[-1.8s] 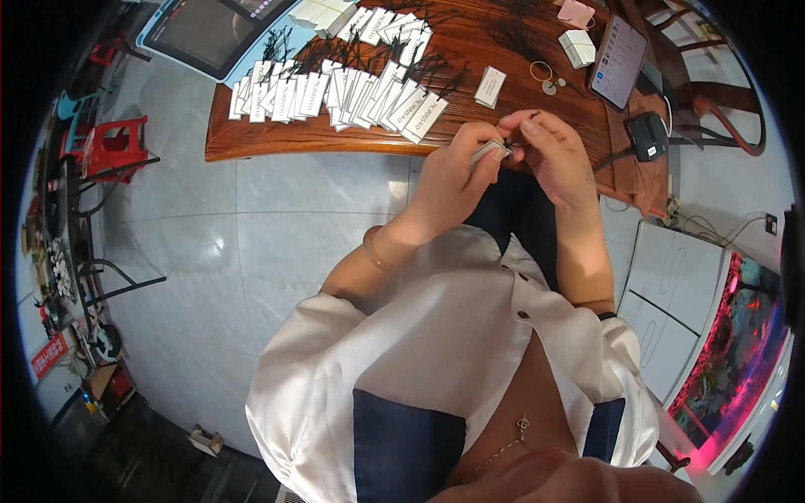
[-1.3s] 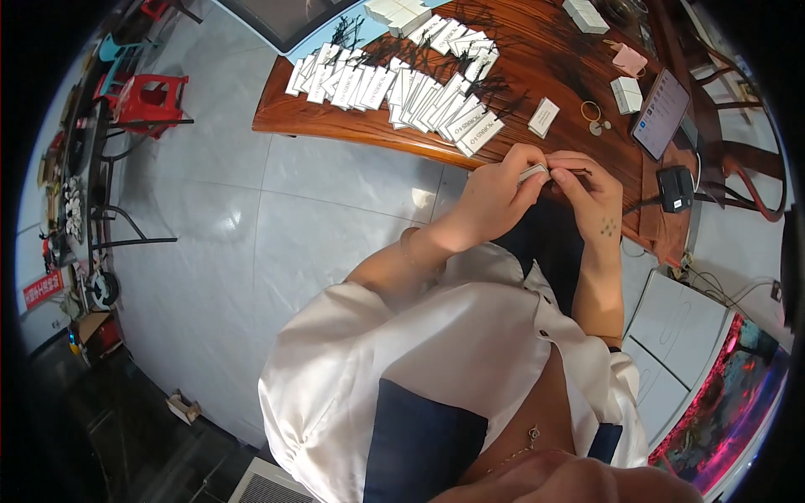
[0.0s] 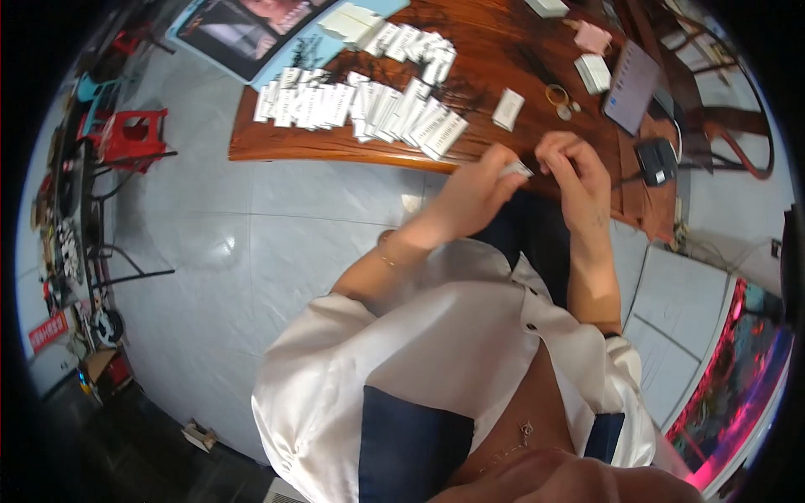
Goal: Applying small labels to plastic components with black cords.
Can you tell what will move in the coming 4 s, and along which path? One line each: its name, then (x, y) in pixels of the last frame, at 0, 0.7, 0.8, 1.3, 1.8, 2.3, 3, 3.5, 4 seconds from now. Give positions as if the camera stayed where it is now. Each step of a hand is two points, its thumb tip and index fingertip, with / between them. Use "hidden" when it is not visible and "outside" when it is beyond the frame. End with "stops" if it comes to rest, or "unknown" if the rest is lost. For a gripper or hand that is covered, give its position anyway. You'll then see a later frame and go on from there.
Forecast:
white paper hang tag: (516, 169) hidden hidden hidden (523, 213) (521, 222) hidden hidden hidden
black cord with plastic fastener: (537, 166) (558, 183) (559, 184) (533, 183) (539, 198) (540, 209) (535, 177) (548, 170) (539, 168)
left hand: (520, 177)/(511, 167) (530, 189)/(526, 169) (530, 189)/(526, 170) (524, 175)/(532, 171) (530, 193)/(534, 192) (532, 208)/(536, 203) (525, 181)/(528, 174) (525, 180)/(534, 172) (529, 174)/(536, 170)
right hand: (548, 156)/(548, 159) (541, 187)/(541, 177) (541, 186)/(541, 176) (525, 204)/(533, 192) (543, 205)/(548, 191) (542, 212)/(551, 190) (537, 188)/(546, 176) (561, 165)/(567, 156) (558, 159)/(555, 151)

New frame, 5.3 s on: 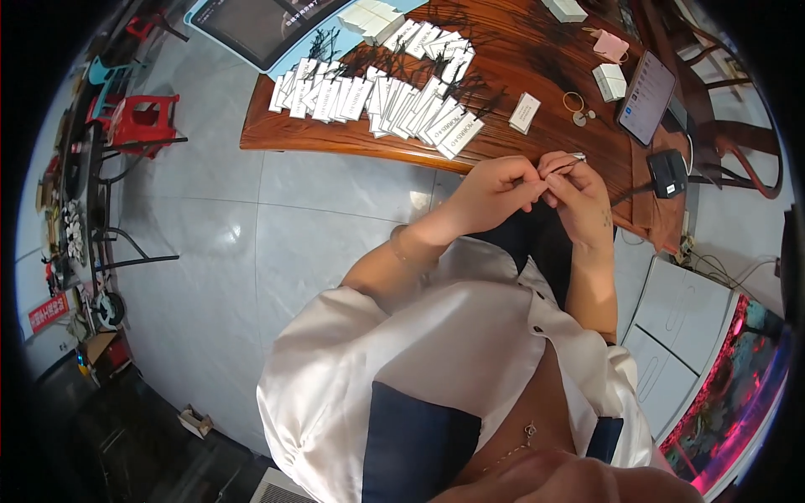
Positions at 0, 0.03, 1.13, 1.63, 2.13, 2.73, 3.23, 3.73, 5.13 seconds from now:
white paper hang tag: hidden hidden (496, 136) (473, 107) (479, 113) stops
white paper hang tag: hidden hidden hidden (524, 110) (528, 113) (528, 172) (518, 167) (518, 158) (526, 171)
narrow white printed label: hidden hidden hidden hidden hidden hidden (579, 174) (564, 170) (528, 172)
left hand: (539, 186)/(538, 192) (538, 187)/(536, 194) (494, 150)/(492, 133) (478, 133)/(479, 121) (491, 140)/(491, 121) (529, 162)/(546, 171) (522, 159)/(533, 164) (533, 163)/(537, 153) (539, 172)/(546, 181)
right hand: (549, 175)/(546, 172) (551, 175)/(547, 172) (523, 97)/(523, 92) (523, 129)/(536, 95) (531, 130)/(541, 95) (532, 200)/(546, 168) (586, 198)/(589, 153) (559, 196)/(575, 150) (528, 196)/(540, 148)

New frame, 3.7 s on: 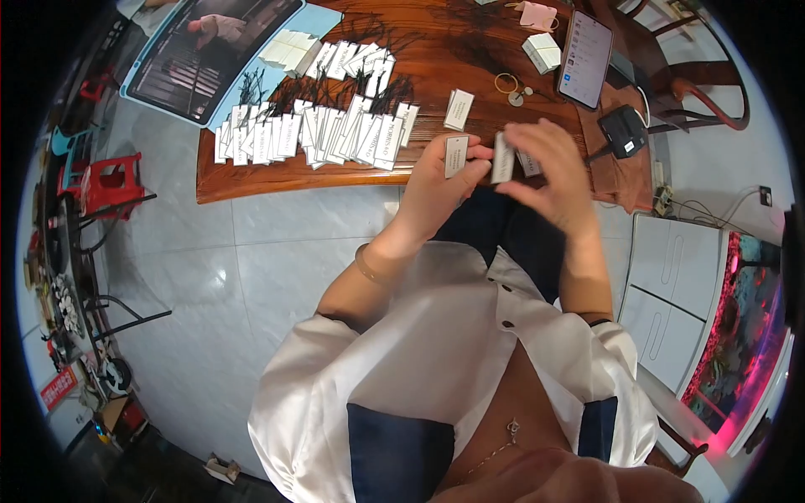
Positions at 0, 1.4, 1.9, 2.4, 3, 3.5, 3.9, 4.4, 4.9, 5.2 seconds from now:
white paper hang tag: (455, 156) (465, 168) (469, 167) (453, 162) (426, 139) (430, 147) (432, 148) (434, 151) (450, 149) (453, 140)
narrow white printed label: (503, 157) (466, 168) (471, 167) (453, 162) (426, 139) (430, 147) (432, 148) (434, 151) (450, 149) (456, 152)
black cord with plastic fastener: hidden hidden hidden (515, 68) (526, 106) (514, 130) (492, 138) (462, 150) (460, 149) (453, 146)
left hand: (472, 157)/(475, 145) (479, 165)/(489, 172) (472, 157)/(485, 161) (456, 157)/(470, 161) (460, 139)/(447, 128) (461, 147)/(441, 137) (458, 149)/(441, 139) (455, 149)/(446, 138) (456, 153)/(457, 154) (452, 158)/(451, 140)
right hand: (507, 184)/(510, 133) (473, 192)/(469, 142) (472, 191)/(471, 140) (527, 75)/(529, 70) (539, 114)/(542, 106) (531, 138)/(534, 129) (507, 153)/(505, 125) (473, 161)/(477, 152) (463, 153)/(470, 150) (462, 152)/(468, 148)

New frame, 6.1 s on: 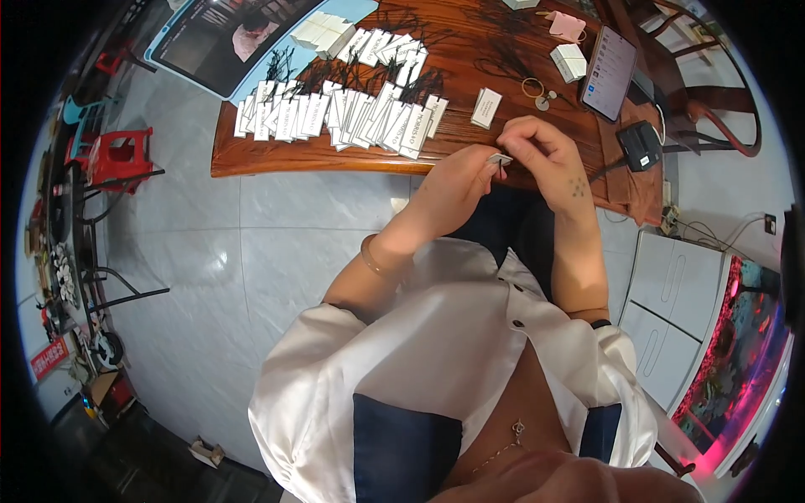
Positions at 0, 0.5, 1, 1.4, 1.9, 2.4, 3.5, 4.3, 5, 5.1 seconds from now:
white paper hang tag: (499, 160) (499, 159) (479, 159) (474, 160) (471, 161) (484, 170) (504, 175) (504, 187) (504, 200) (504, 205)
narrow white printed label: (499, 160) (499, 159) (479, 159) (474, 160) (471, 161) (484, 170) (504, 175) hidden hidden hidden
black cord with plastic fastener: (499, 148) (504, 148) (508, 150) (511, 150) (499, 159) (513, 151) (543, 161) (522, 171) (509, 181) (513, 185)
left hand: (496, 168)/(497, 166) (497, 165)/(498, 152) (492, 162)/(496, 152) (490, 157)/(493, 154) (490, 159)/(491, 156) (502, 174)/(502, 161) (505, 185)/(498, 178) (498, 176)/(506, 168) (501, 178)/(504, 171) (503, 183)/(508, 179)
right hand: (513, 135)/(505, 134) (514, 141)/(512, 130) (510, 152)/(510, 140) (519, 146)/(513, 128) (509, 161)/(502, 149) (535, 135)/(532, 127) (518, 166)/(519, 165) (529, 173)/(534, 160) (516, 192)/(522, 179) (519, 191)/(525, 179)

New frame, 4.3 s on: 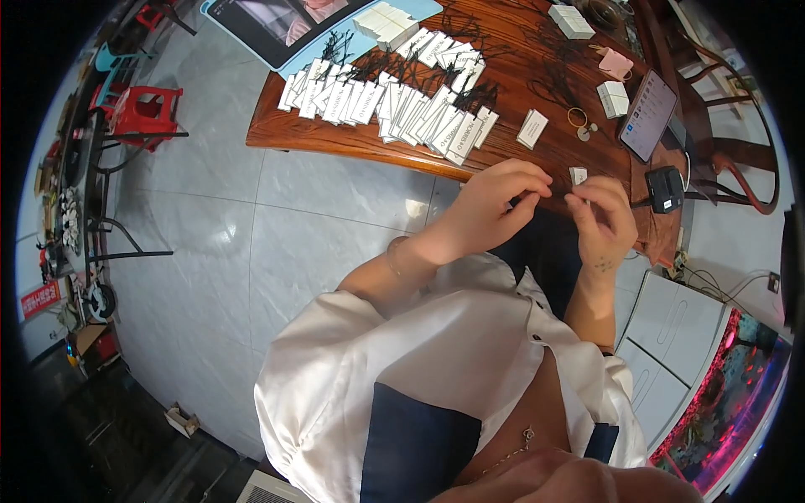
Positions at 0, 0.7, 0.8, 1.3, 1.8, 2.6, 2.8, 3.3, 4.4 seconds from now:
white paper hang tag: (539, 208) (539, 220) (539, 224) hidden hidden hidden (533, 192) hidden hidden
black cord with plastic fastener: (560, 195) (546, 202) (550, 207) (549, 203) (544, 184) (561, 175) (564, 171) (560, 189) (562, 178)
left hand: (536, 196)/(545, 190) (540, 199)/(543, 193) (541, 204)/(545, 201) (541, 201)/(547, 196) (537, 194)/(541, 184) (539, 182)/(545, 181) (539, 175)/(548, 173) (548, 194)/(552, 191) (534, 203)/(533, 207)
right hand: (566, 199)/(574, 187) (551, 214)/(560, 203) (554, 214)/(562, 203) (549, 216)/(560, 201) (547, 196)/(549, 178) (572, 176)/(569, 164) (575, 167)/(569, 160) (585, 170)/(574, 163) (560, 179)/(557, 182)

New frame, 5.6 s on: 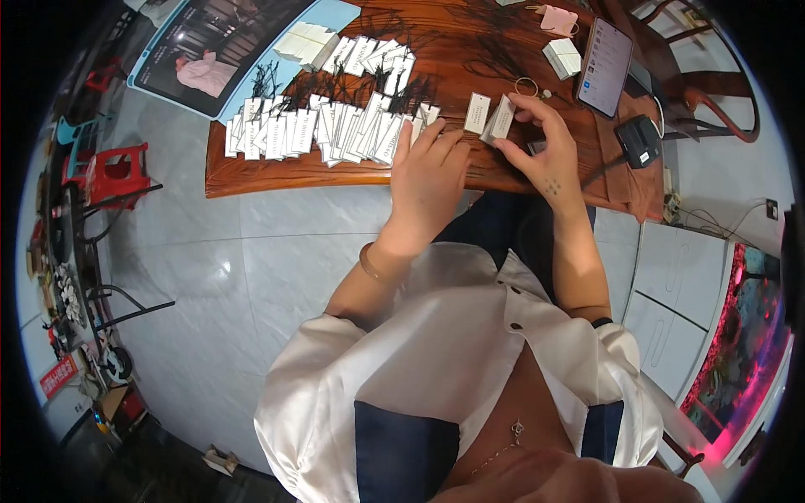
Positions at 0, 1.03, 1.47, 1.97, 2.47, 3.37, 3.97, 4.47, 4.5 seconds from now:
white paper hang tag: (502, 118) (493, 166) (496, 167) (488, 166) (501, 181) (491, 171) (495, 174) (488, 174) (488, 174)
narrow white printed label: (539, 156) (539, 156) (543, 160) (510, 181) (517, 190) (485, 177) stops
left hand: (462, 159)/(466, 143) (492, 173)/(492, 161) (497, 166)/(504, 163) (509, 176)/(502, 160) (511, 192)/(505, 170) (500, 174)/(509, 164) (497, 170)/(510, 176) stops
right hand: (499, 142)/(517, 99) (554, 189)/(559, 144) (554, 184)/(549, 137) (516, 198)/(528, 150) (533, 180)/(533, 176) (496, 200)/(501, 155) (496, 198)/(505, 148) stops

